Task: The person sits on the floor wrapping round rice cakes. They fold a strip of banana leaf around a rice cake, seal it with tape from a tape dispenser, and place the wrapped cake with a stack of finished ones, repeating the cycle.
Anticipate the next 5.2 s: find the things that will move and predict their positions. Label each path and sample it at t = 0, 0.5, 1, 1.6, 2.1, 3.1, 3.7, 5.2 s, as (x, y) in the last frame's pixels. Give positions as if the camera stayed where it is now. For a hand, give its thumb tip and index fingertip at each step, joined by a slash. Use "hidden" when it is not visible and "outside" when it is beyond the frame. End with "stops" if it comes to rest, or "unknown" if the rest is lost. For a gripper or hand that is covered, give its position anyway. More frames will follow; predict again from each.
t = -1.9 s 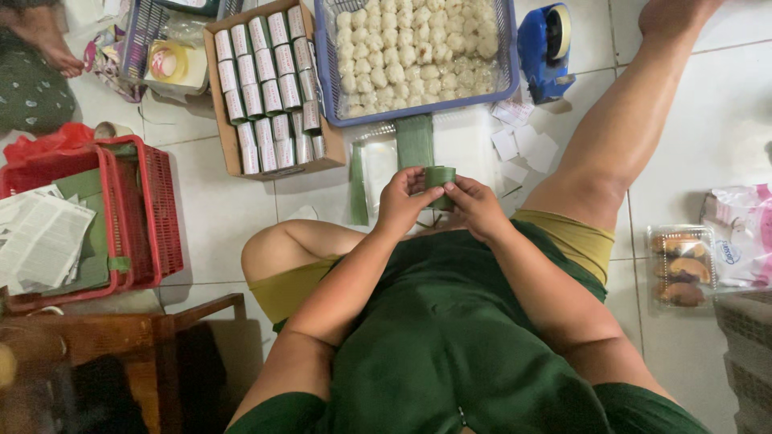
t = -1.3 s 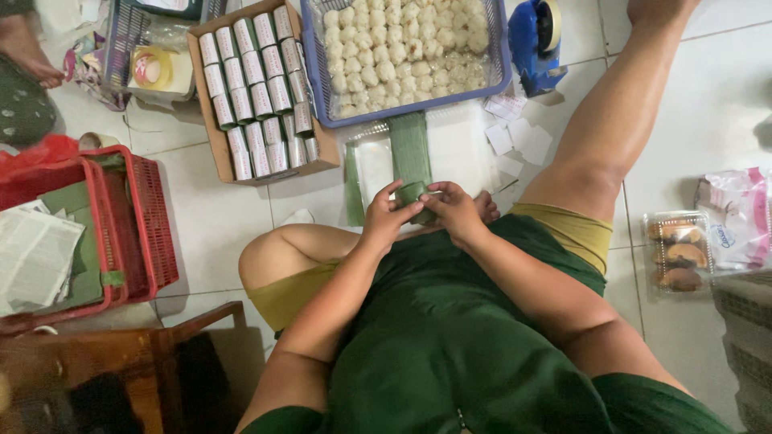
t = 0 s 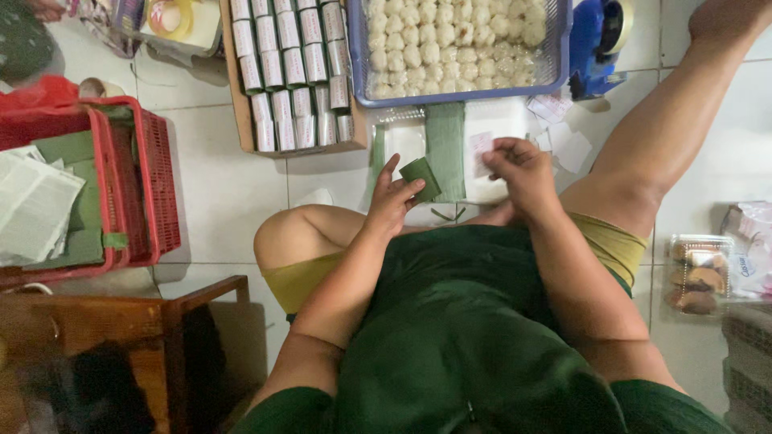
leaf-wrapped rice cake: (420, 180) (430, 184) (432, 181) (430, 177) (436, 198) (441, 195) (439, 196) (435, 202)
printed white paper label: (481, 147) (450, 179) (438, 180) (428, 176) (443, 205) (448, 207) (444, 199) hidden
left hand: (418, 183)/(398, 157) (429, 189)/(408, 152) (433, 188)/(407, 149) (431, 183)/(405, 151) (438, 199)/(437, 183) (440, 197)/(437, 184) (434, 189)/(431, 185) (432, 206)/(429, 192)
right hand: (489, 157)/(491, 148) (457, 177)/(462, 175) (447, 183)/(452, 179) (444, 189)/(453, 171) (457, 198)/(449, 184) (453, 197)/(466, 166) (458, 224)/(454, 214) (602, 76)/(628, 66)

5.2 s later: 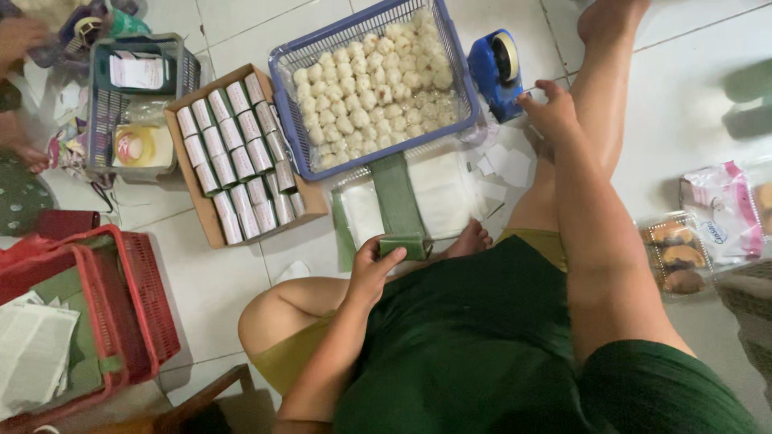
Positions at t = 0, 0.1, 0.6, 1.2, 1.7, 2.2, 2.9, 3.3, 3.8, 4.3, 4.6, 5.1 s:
leaf-wrapped rice cake: (403, 247) (403, 247) (403, 244) (399, 234) (392, 248) (384, 245) (390, 260) (392, 261) (396, 264) (336, 229) (269, 185) (268, 183)
printed white paper label: hidden hidden hidden hidden hidden hidden hidden hidden (400, 264) (304, 203) (271, 181) (269, 181)
left hand: (401, 252)/(396, 238) (400, 252)/(394, 238) (398, 248)/(392, 233) (402, 233)/(392, 222) (408, 243)/(394, 230) (396, 255)/(394, 247) (403, 266)/(393, 246) (411, 270)/(392, 242) (407, 280)/(395, 242) (355, 239)/(336, 202) (288, 188)/(257, 174) (286, 180)/(256, 177)
right hand: (519, 95)/(540, 81) (519, 98)/(523, 98) (526, 105)/(526, 105) (430, 219)/(423, 183) (423, 223)/(423, 210) (415, 233)/(419, 205) (412, 258)/(402, 235) (419, 243)/(406, 237) (425, 269)/(412, 229) (413, 257)/(403, 204) (431, 229)/(432, 190) (452, 205)/(459, 180)

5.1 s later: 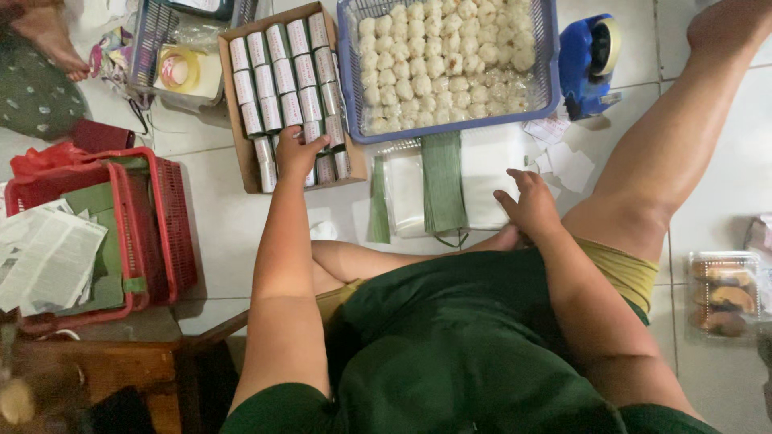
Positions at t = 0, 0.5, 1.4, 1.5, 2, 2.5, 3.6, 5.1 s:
leaf-wrapped rice cake: (312, 134) (333, 133) (323, 135) (321, 135) (315, 137) stops
translucent plastic sheet: hidden (491, 172) (491, 172) (491, 172) (492, 172) (454, 190) (424, 192) (445, 192)
left hand: (330, 134)/(299, 125) (339, 145)/(332, 119) (330, 143)/(336, 123) (333, 147)/(335, 124) (377, 203)/(366, 181) (451, 206)/(455, 202) (454, 206)/(459, 204) (416, 185)/(432, 168)
right hand: (496, 195)/(509, 170) (497, 189)/(506, 172) (498, 187)/(508, 169) (500, 183)/(519, 163) (507, 160)/(515, 163) (476, 194)/(468, 198) (431, 89)/(434, 91) (444, 189)/(444, 176)

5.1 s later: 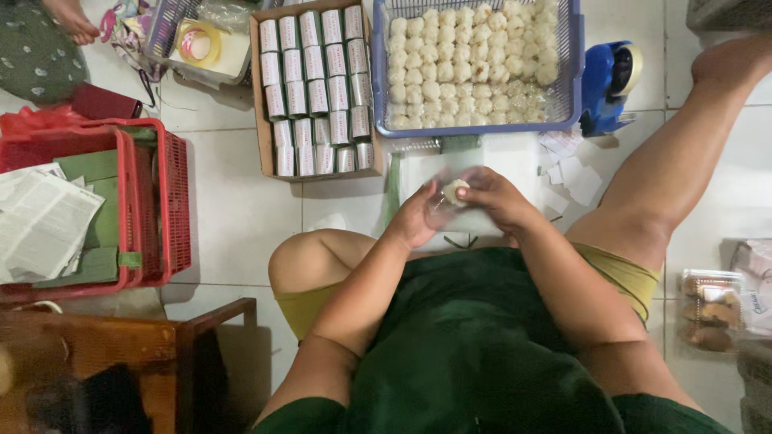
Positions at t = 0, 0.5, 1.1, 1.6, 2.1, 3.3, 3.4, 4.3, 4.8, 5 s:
translucent plastic sheet: (458, 195) (476, 195) (476, 209) (489, 215) (477, 215) (491, 201) (491, 201) (483, 185) (466, 180) (465, 182)
round white rice cake: (455, 192) (461, 201) (472, 185) (490, 223) (482, 222) (490, 207) (491, 206) (482, 191) (468, 189) (468, 191)
wide banana leaf strip: (461, 147) (461, 147) (461, 147) (461, 147) (461, 147) (461, 147) (479, 183) (488, 200) (506, 223) (501, 230)
left hand: (431, 186)/(446, 171) (439, 181)/(465, 173) (449, 193)/(468, 158) (457, 197)/(498, 196) (483, 217)/(486, 212) (448, 169)/(417, 158) (447, 167)/(424, 161) (441, 170)/(444, 162) (468, 195)/(469, 182) (470, 196)/(470, 183)
right hand: (459, 192)/(458, 179) (460, 224)/(458, 188) (497, 250)/(493, 255) (499, 185)/(503, 181) (498, 200)/(494, 192) (495, 208)/(495, 201) (497, 206)/(496, 198) (488, 194)/(485, 185) (476, 197)/(477, 186) (474, 202)/(483, 186)

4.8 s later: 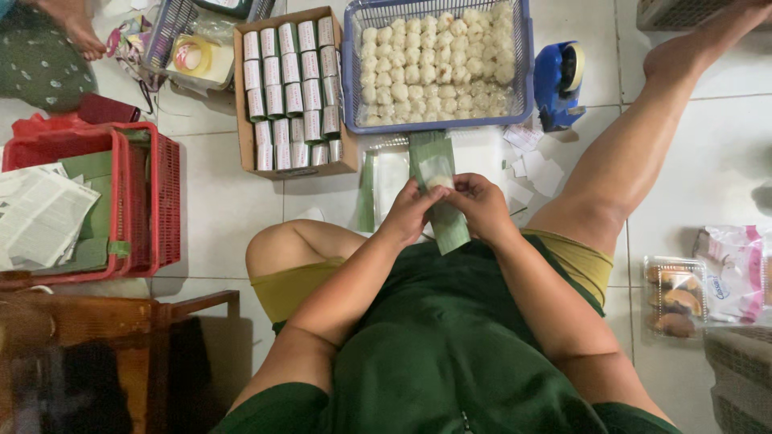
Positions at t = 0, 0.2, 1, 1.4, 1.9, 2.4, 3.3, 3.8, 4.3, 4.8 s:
translucent plastic sheet: (437, 176) (435, 178) (441, 200) hidden hidden hidden hidden hidden hidden hidden
round white rice cake: (439, 184) (438, 186) (439, 207) hidden hidden hidden hidden hidden hidden hidden
wide banana leaf strip: (440, 197) (434, 201) (426, 217) (439, 199) (445, 211) (444, 213) (436, 201) (435, 199) (447, 199) (456, 198)
left hand: (438, 190)/(440, 178) (439, 190)/(441, 179) (441, 204)/(448, 196) (451, 208)/(458, 197) (452, 210)/(453, 212) (454, 220)/(454, 214) (441, 215)/(441, 188) (440, 222)/(441, 202) (421, 198)/(415, 184) (387, 171)/(380, 173)
right hand: (446, 192)/(449, 183) (443, 196)/(453, 182) (450, 229)/(426, 224) (455, 212)/(466, 207) (468, 213)/(474, 211) (458, 212)/(462, 199) (455, 212)/(458, 186) (449, 215)/(451, 189) (453, 210)/(453, 202) (464, 209)/(464, 203)

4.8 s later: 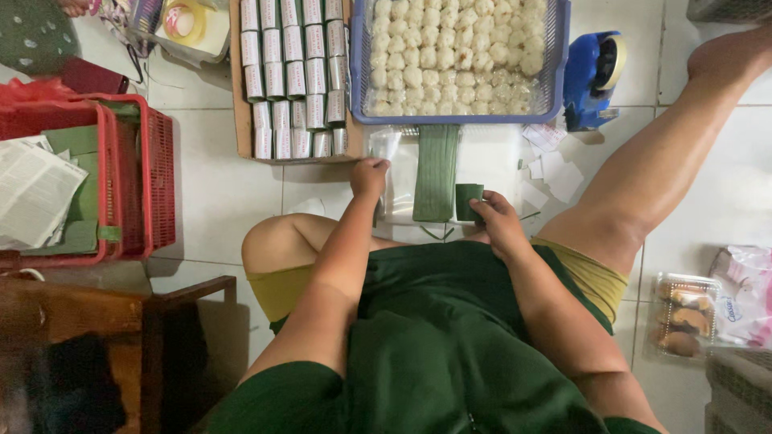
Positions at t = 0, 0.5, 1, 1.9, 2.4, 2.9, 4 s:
wide banana leaf strip: (469, 201) (453, 196) (464, 196) (446, 196) (447, 197) (447, 202) (432, 203)
narrow clear plastic strip: (384, 151) (424, 157) (375, 152) hidden hidden hidden hidden
left hand: (394, 156)/(387, 157) (407, 177)/(406, 169) (379, 155)/(374, 157) (442, 194)/(431, 183) (443, 198)/(436, 181) (443, 204)/(442, 183) (428, 206)/(418, 179)
right hand: (474, 202)/(474, 195) (462, 196)/(458, 191) (472, 195)/(471, 192) (456, 202)/(453, 185) (458, 200)/(452, 186) (457, 205)/(449, 191) (449, 205)/(452, 194)

